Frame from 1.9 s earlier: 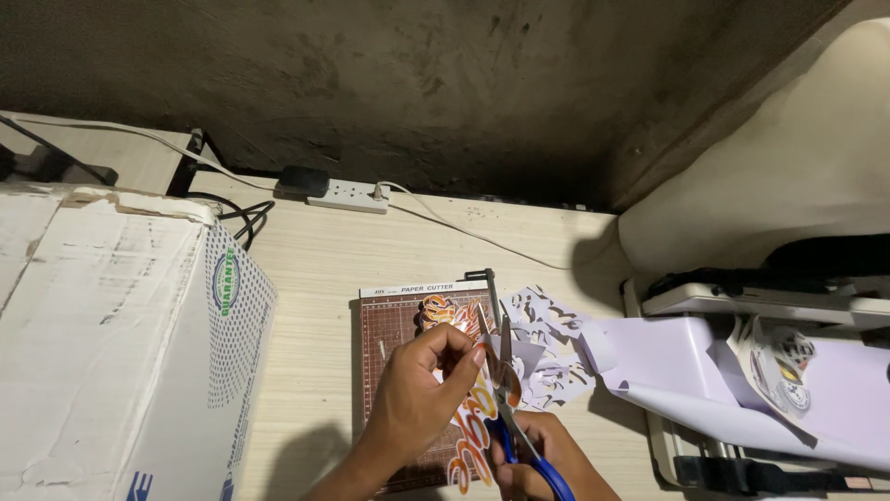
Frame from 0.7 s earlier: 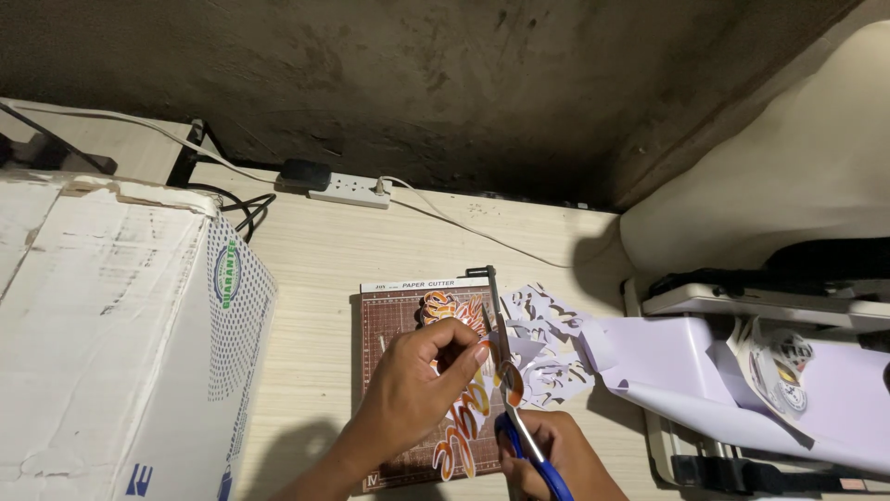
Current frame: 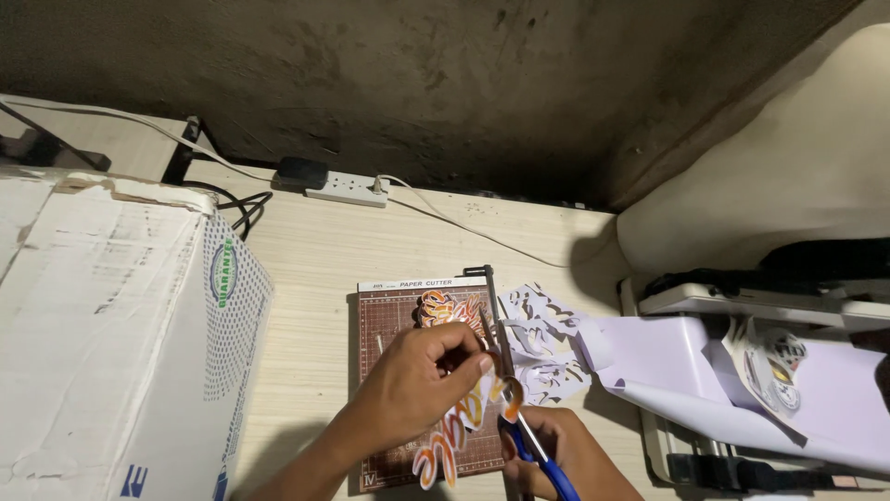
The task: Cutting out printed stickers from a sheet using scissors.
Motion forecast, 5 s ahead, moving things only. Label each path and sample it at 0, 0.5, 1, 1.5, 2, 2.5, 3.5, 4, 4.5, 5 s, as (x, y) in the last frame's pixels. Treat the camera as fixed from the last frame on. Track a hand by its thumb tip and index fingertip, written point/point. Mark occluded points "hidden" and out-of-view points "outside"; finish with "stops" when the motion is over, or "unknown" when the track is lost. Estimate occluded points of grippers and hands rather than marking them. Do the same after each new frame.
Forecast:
blue-handled scissors: (512, 404) (522, 408) (530, 412) (528, 416) (534, 428) (540, 434) (544, 403) (495, 375) (462, 376) (465, 371)
cut-out orange Eagle sticker: (464, 420) (465, 423) (460, 416) (451, 413) (461, 412) (454, 402) (461, 347) hidden hidden hidden
left hand: (484, 359)/(472, 376) (496, 365)/(491, 377) (501, 369)/(487, 380) (495, 377)/(465, 386) (494, 388)/(474, 392) (490, 381)/(467, 385) (462, 303)/(461, 307) (418, 349)/(412, 342) (412, 390)/(404, 365) (412, 384)/(407, 356)
right hand: (510, 469)/(519, 460) (523, 474)/(530, 464) (532, 482)/(547, 475) (540, 489)/(551, 485) outside outside (523, 433)/(525, 438) (493, 408)/(503, 389) (479, 392)/(481, 378) (483, 390)/(493, 374)

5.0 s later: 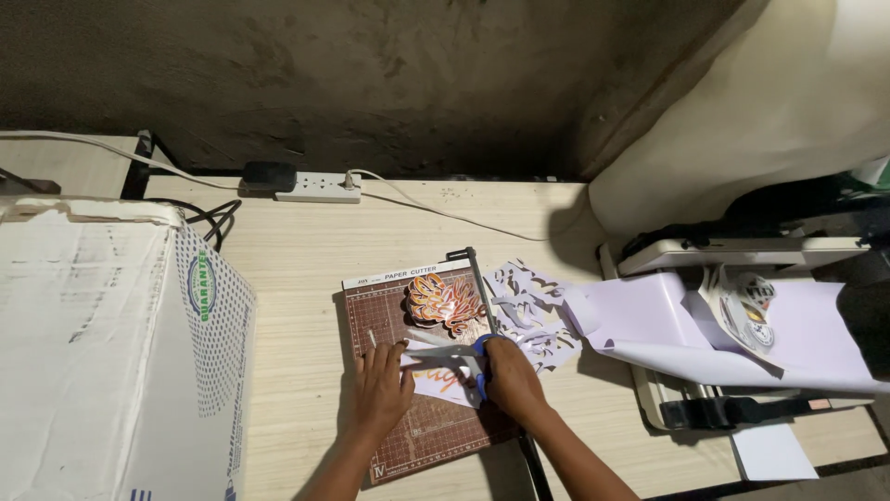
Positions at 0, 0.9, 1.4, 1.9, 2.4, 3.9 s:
blue-handled scissors: (459, 352) (497, 352) (502, 351) (509, 345) (522, 323) (510, 311)
white sheet with orange Eagle print: (438, 376) (444, 373) (424, 373) (396, 342) (443, 346) (423, 316)
left hand: (408, 373)/(400, 346) (413, 355)/(403, 360) (386, 354)/(386, 357) (356, 339)/(361, 342) (397, 332)/(414, 325) (409, 315)/(412, 309)
right hand: (479, 369)/(486, 352) (484, 383)/(503, 367) (482, 379)/(502, 375) (502, 373)/(512, 367) (491, 352)/(497, 344) (478, 334)/(488, 328)

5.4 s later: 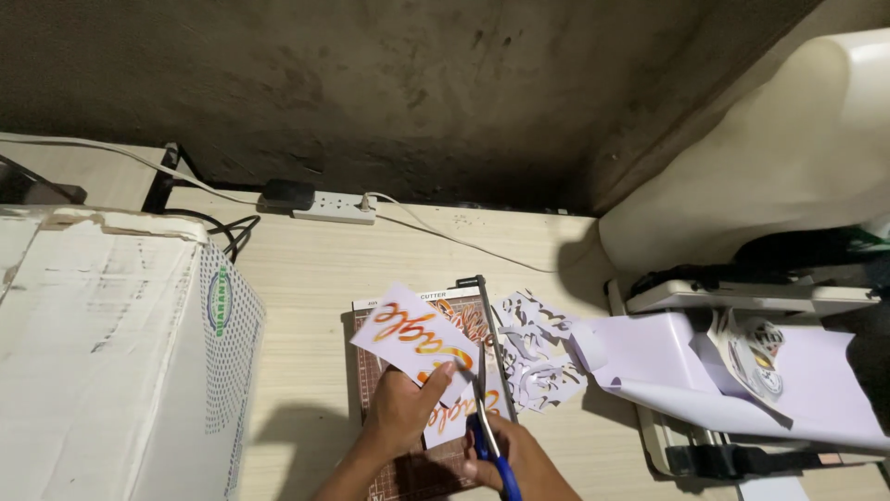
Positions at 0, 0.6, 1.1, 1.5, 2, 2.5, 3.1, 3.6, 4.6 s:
blue-handled scissors: (481, 406) (485, 402) (485, 396) (485, 393) (490, 397) (490, 403) (491, 406) (493, 407) (499, 408)
white sheet with orange Eagle print: (416, 342) (428, 328) (440, 330) (438, 327) (442, 322) (451, 320) (457, 327) (459, 331) (475, 342)
left hand: (447, 367)/(451, 360) (463, 372)/(466, 373) (460, 363)/(475, 375) (459, 357)/(473, 370) (454, 356)/(470, 367) (450, 353)/(431, 399) (454, 362)/(434, 410) (452, 361)/(421, 409) (462, 371)/(433, 410)
right hand: (463, 470)/(470, 448) (463, 458)/(473, 455) (464, 447)/(466, 432) (466, 443)/(469, 436) (482, 448)/(489, 446) (481, 461)/(490, 457) (489, 467)/(494, 463) (494, 467)/(507, 469) (503, 469)/(513, 458)

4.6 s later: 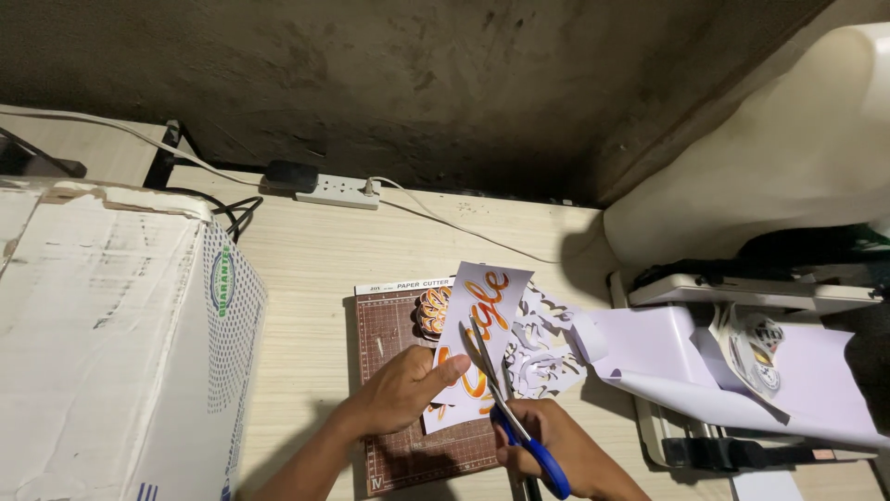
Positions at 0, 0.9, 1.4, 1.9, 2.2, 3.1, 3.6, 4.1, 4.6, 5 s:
blue-handled scissors: (499, 397) (505, 399) (502, 400) (500, 404) (505, 399) (505, 400) (514, 405) (519, 412) stops
white sheet with orange Eagle print: (477, 331) (484, 339) (482, 341) (474, 346) (465, 355) (465, 368) (469, 371) (469, 378) (475, 392) (477, 390)
left hand: (463, 360)/(433, 398) (467, 371)/(422, 401) (470, 354)/(439, 380) (467, 354)/(455, 389) (467, 369)/(473, 400) (468, 373)/(485, 370) (463, 375)/(482, 390) (462, 378)/(476, 411) (463, 387)/(438, 428) (467, 389)/(463, 428)
right hand: (501, 457)/(512, 447) (513, 458)/(523, 448) (506, 464)/(515, 450) (495, 468)/(494, 453) (492, 467)/(486, 450) (490, 463)/(490, 451) (511, 468)/(510, 456) (533, 479)/(542, 471) (565, 492)/(573, 475) (551, 487)/(555, 475)

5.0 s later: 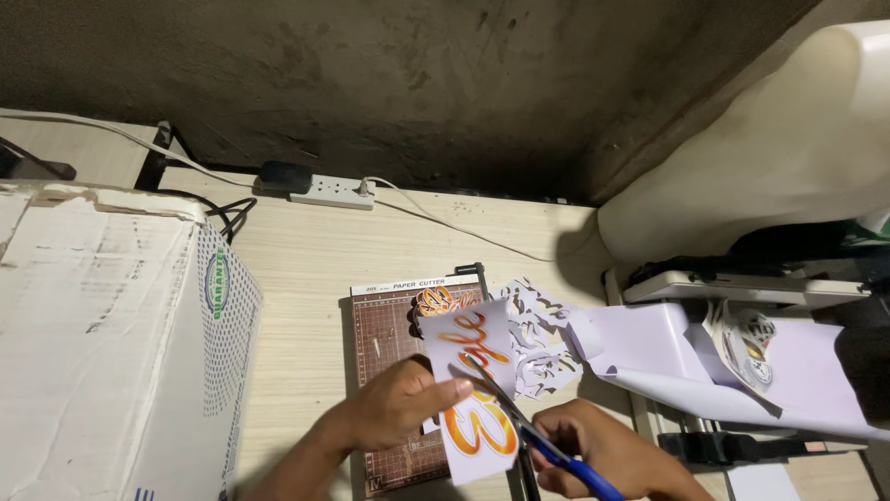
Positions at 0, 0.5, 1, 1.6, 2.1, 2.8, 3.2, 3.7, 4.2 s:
blue-handled scissors: (517, 415) (508, 414) (508, 401) (503, 401) (511, 384) (521, 391) (523, 396) (528, 403) (529, 402)
white sheet with orange Eagle print: (473, 388) (480, 394) (484, 382) (496, 383) (484, 359) (477, 363) (474, 370) (477, 378) (478, 378)
left hand: (464, 387)/(460, 426) (475, 395)/(473, 423) (466, 385)/(476, 387) (479, 394)/(497, 370) (464, 360)/(476, 368) (457, 351)/(474, 346) (455, 347)/(471, 367) (462, 354)/(457, 393) (469, 353)/(472, 385)
right hand: (548, 484)/(551, 471) (526, 483)/(513, 469) (496, 482)/(482, 455) (478, 461)/(474, 446) (508, 438)/(508, 423) (531, 447)/(541, 446) (537, 461)/(552, 452) (568, 474)/(564, 456) (568, 473)/(565, 457)

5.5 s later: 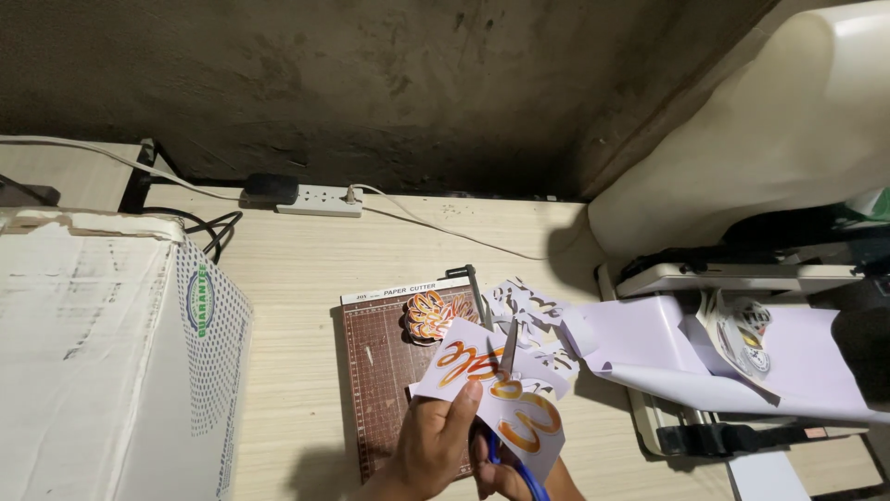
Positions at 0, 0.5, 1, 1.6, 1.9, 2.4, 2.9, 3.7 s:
blue-handled scissors: (503, 397) (518, 398) (534, 399) (543, 406) (541, 404) (522, 398) (509, 398) (505, 398)
white sheet with orange Eagle print: (491, 388) (490, 388) (491, 394) (490, 402) (489, 400) (499, 399) (513, 384) (514, 380)
left hand: (473, 385)/(493, 381) (466, 374)/(490, 386) (467, 375)/(471, 405) (467, 382)/(462, 420) (468, 384)/(469, 416) (463, 352)/(465, 373) (475, 382)/(465, 410) (462, 359)/(473, 363)

